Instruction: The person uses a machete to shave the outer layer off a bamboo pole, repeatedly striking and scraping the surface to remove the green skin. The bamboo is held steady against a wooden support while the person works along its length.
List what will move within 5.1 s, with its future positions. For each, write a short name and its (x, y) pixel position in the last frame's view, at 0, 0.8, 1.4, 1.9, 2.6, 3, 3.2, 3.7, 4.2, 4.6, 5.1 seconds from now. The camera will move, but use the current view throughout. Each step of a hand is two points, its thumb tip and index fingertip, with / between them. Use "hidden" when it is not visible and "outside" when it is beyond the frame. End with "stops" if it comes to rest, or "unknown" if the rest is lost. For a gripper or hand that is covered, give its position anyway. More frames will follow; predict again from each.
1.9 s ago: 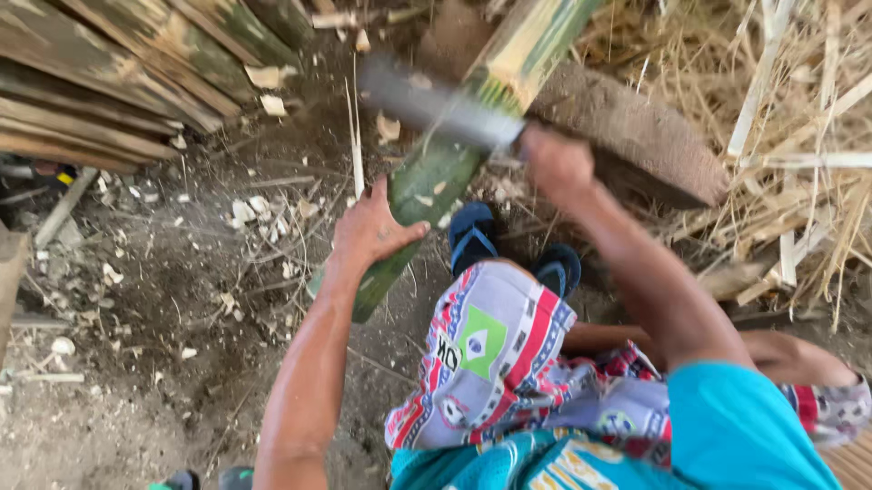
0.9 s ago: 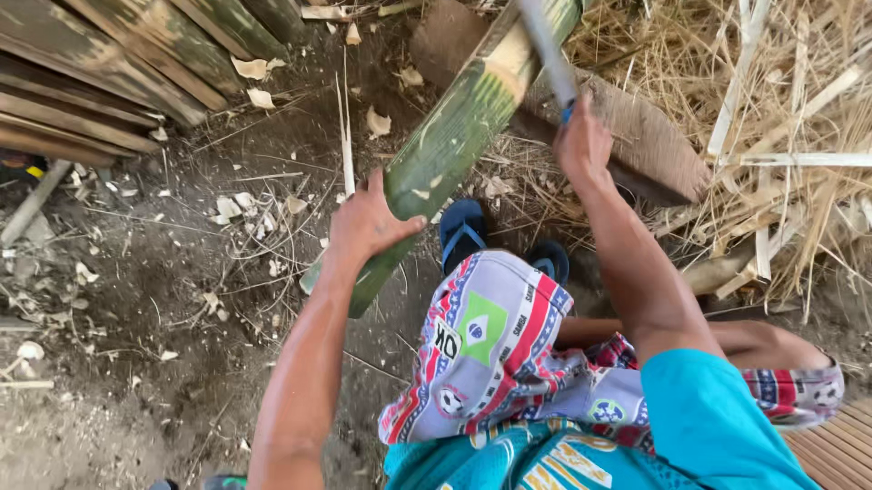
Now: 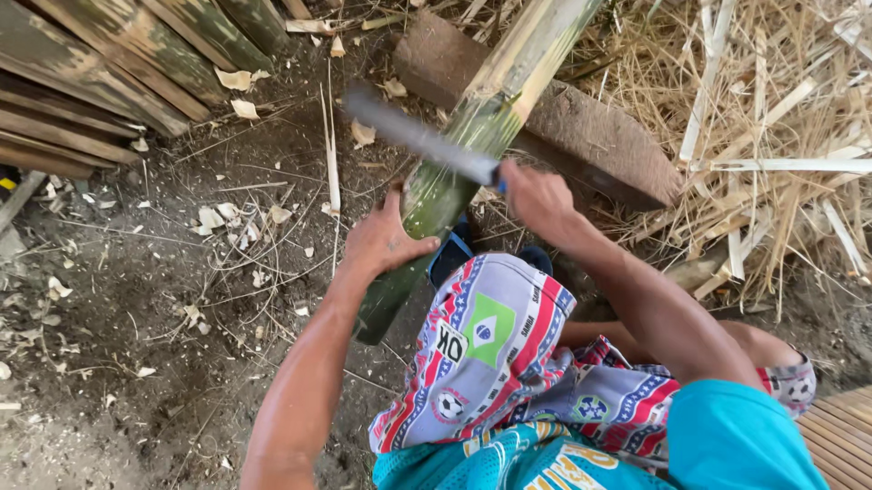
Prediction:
machete with blue handle: (429, 143) (604, 56) (434, 163) (449, 146) (552, 58) (562, 83) (565, 69) (555, 74) (498, 92) (535, 50) (491, 82)
thick bamboo pole: (461, 163) (466, 167) (467, 164) (464, 167) (472, 121) (444, 120) (443, 126) (423, 150) (401, 171) (410, 179) (421, 205)
left hand: (436, 250)/(395, 183) (445, 254)/(399, 183) (444, 254)/(399, 187) (445, 257)/(400, 189) (484, 163)/(441, 92) (509, 115)/(467, 40) (502, 111)/(474, 36) (469, 166)/(441, 100) (453, 193)/(409, 126) (430, 200)/(398, 126) (441, 247)/(397, 186)
right hand: (518, 179)/(517, 173) (608, 123)/(621, 106) (525, 183)/(523, 175) (539, 161)/(538, 155) (595, 138)/(597, 133) (575, 163)/(591, 153) (577, 158)/(590, 151) (571, 159)/(588, 149) (542, 163)/(559, 148) (555, 146)/(581, 131) (525, 151)/(547, 147)

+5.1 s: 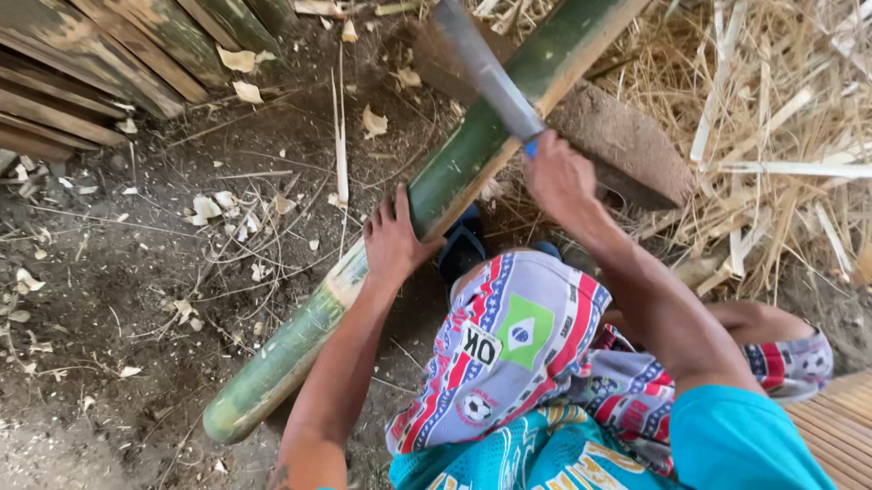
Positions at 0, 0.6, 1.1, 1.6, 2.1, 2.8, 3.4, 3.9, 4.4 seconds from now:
machete with blue handle: (496, 84) (456, 143) (442, 155) (578, 42) (473, 78) (630, 34) (420, 182) (449, 179) (446, 185)
thick bamboo pole: (422, 207) (422, 206) (420, 203) (421, 207) (410, 206) (412, 200) (424, 224) stops
left hand: (441, 250)/(398, 186) (438, 240)/(392, 187) (433, 240)/(386, 185) (432, 245)/(387, 191) (425, 235)/(386, 182) (426, 235)/(381, 182) (434, 258)/(395, 202) stops
right hand: (527, 155)/(548, 152) (534, 178)/(534, 166) (519, 171)/(518, 156) (588, 111)/(602, 100) (530, 150)/(535, 135) (624, 120)/(639, 113) (496, 217)/(500, 192) (535, 192)/(543, 184) (531, 195)/(536, 181)

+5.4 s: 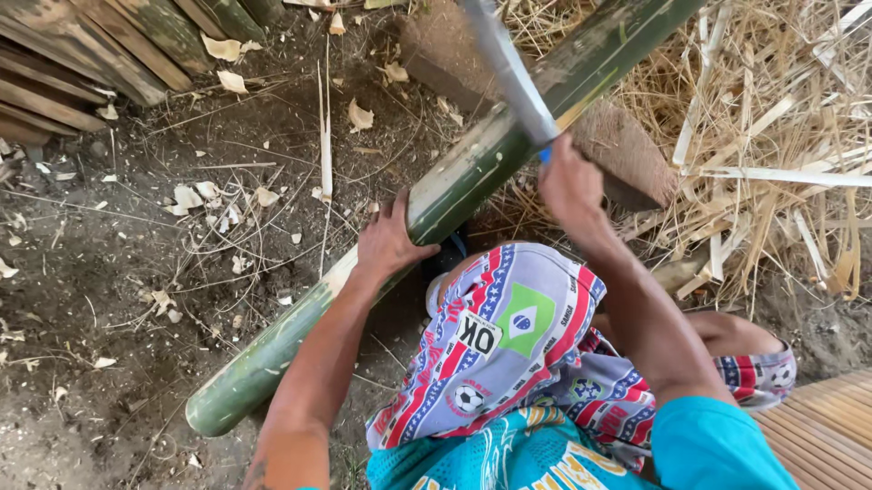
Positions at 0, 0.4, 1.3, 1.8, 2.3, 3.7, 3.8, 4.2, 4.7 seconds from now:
machete with blue handle: (515, 79) (502, 81) (543, 60) (466, 133) (564, 55) (478, 44) (440, 97) (481, 46) (429, 136)
thick bamboo pole: (433, 207) (430, 207) (421, 203) (418, 198) (421, 194) (416, 174) (418, 171) (414, 173) (410, 173)
left hand: (435, 252)/(401, 185) (436, 246)/(402, 181) (423, 242)/(395, 181) (416, 239)/(389, 176) (411, 241)/(386, 177) (427, 206)/(381, 152) (427, 204)/(383, 145) (424, 207)/(380, 150) (420, 202)/(375, 147)
right hand: (546, 166)/(566, 142) (554, 159)/(567, 144) (588, 132)/(593, 118) (553, 169)/(552, 160) (530, 133)/(551, 141) (531, 102)/(543, 98) (513, 132)/(517, 135) (531, 116)/(546, 100) (507, 146)/(517, 142)

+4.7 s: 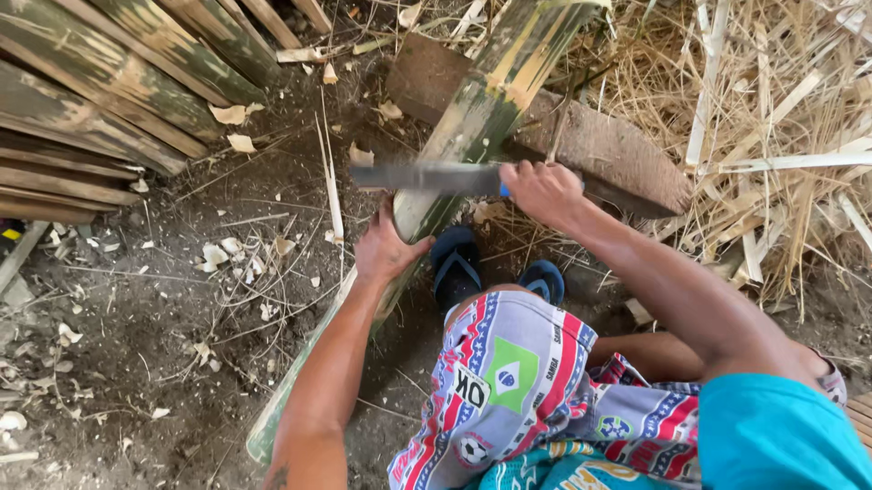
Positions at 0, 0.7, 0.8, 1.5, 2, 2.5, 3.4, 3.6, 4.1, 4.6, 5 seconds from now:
machete with blue handle: (433, 177) (536, 49) (562, 31) (443, 174) (496, 84) (585, 38) (582, 56) (546, 70) (495, 88) (536, 57) (493, 91)
thick bamboo pole: (420, 215) (415, 218) (416, 217) (431, 223) (431, 224) (432, 222) (432, 220) (435, 227) (437, 223) stops
left hand: (432, 243)/(382, 194) (428, 245)/(382, 195) (430, 245)/(384, 195) (441, 255)/(397, 208) (442, 253)/(397, 205) (446, 253)/(400, 202) (440, 251)/(397, 204) (441, 252)/(399, 208) (445, 254)/(407, 203) stops
right hand: (513, 176)/(524, 171) (565, 104)/(572, 99) (579, 102)/(591, 92) (522, 182)/(524, 175) (568, 133)/(574, 119) (611, 104)/(618, 99) (601, 134)/(616, 122) (585, 157)/(598, 144) (568, 141)/(572, 128) (587, 124)/(594, 108) (566, 155)/(565, 148)

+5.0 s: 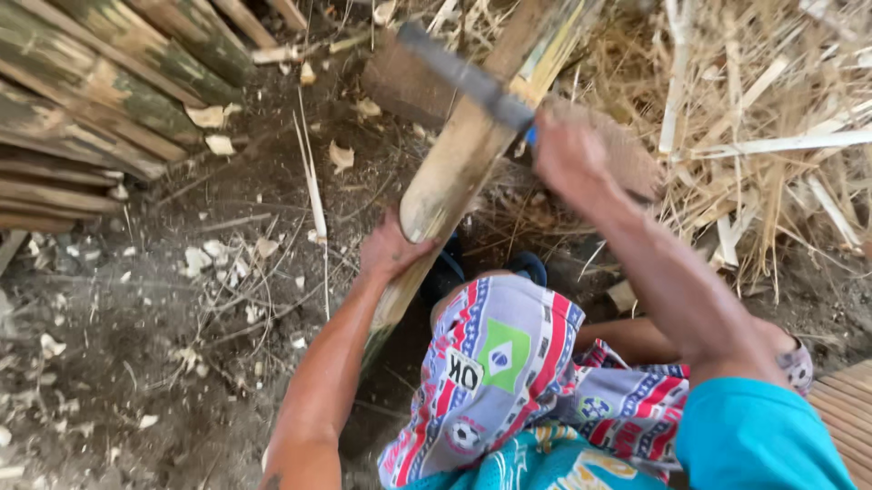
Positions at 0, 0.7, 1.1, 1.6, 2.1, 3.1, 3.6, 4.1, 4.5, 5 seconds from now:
machete with blue handle: (473, 83) (595, 44) (521, 61) (459, 120) (430, 191) (554, 42) (487, 65) (574, 36) (503, 82) (449, 143)
left hand: (439, 246)/(396, 201) (441, 249)/(396, 204) (436, 240)/(408, 191) (447, 249)/(400, 192) (448, 244)/(399, 189) (439, 238)/(394, 182) (435, 239)/(390, 184) (437, 237)/(391, 182) (437, 250)/(399, 195) (439, 249)/(402, 190)
right hand: (547, 143)/(546, 137) (609, 116)/(616, 111) (562, 147)/(573, 130) (525, 187)/(534, 173) (523, 203)/(518, 192) (593, 111)/(593, 109) (549, 137)/(557, 124) (604, 135)/(614, 123) (557, 167)/(565, 153) (533, 189)/(525, 170)

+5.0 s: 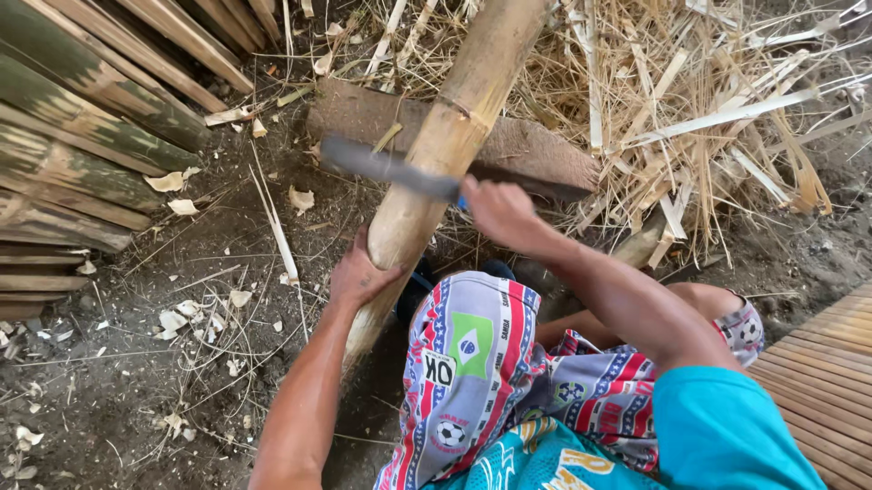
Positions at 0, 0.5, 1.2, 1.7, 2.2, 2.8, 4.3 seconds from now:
machete with blue handle: (398, 171) (399, 207) (444, 84) (482, 79) (399, 215) (460, 82) (442, 111)
right hand: (481, 202)/(472, 186) (481, 194)/(477, 186) (515, 138)/(520, 127) (529, 159)/(538, 145) (482, 208)/(485, 195) (517, 143)/(524, 138) (517, 150)/(517, 142)

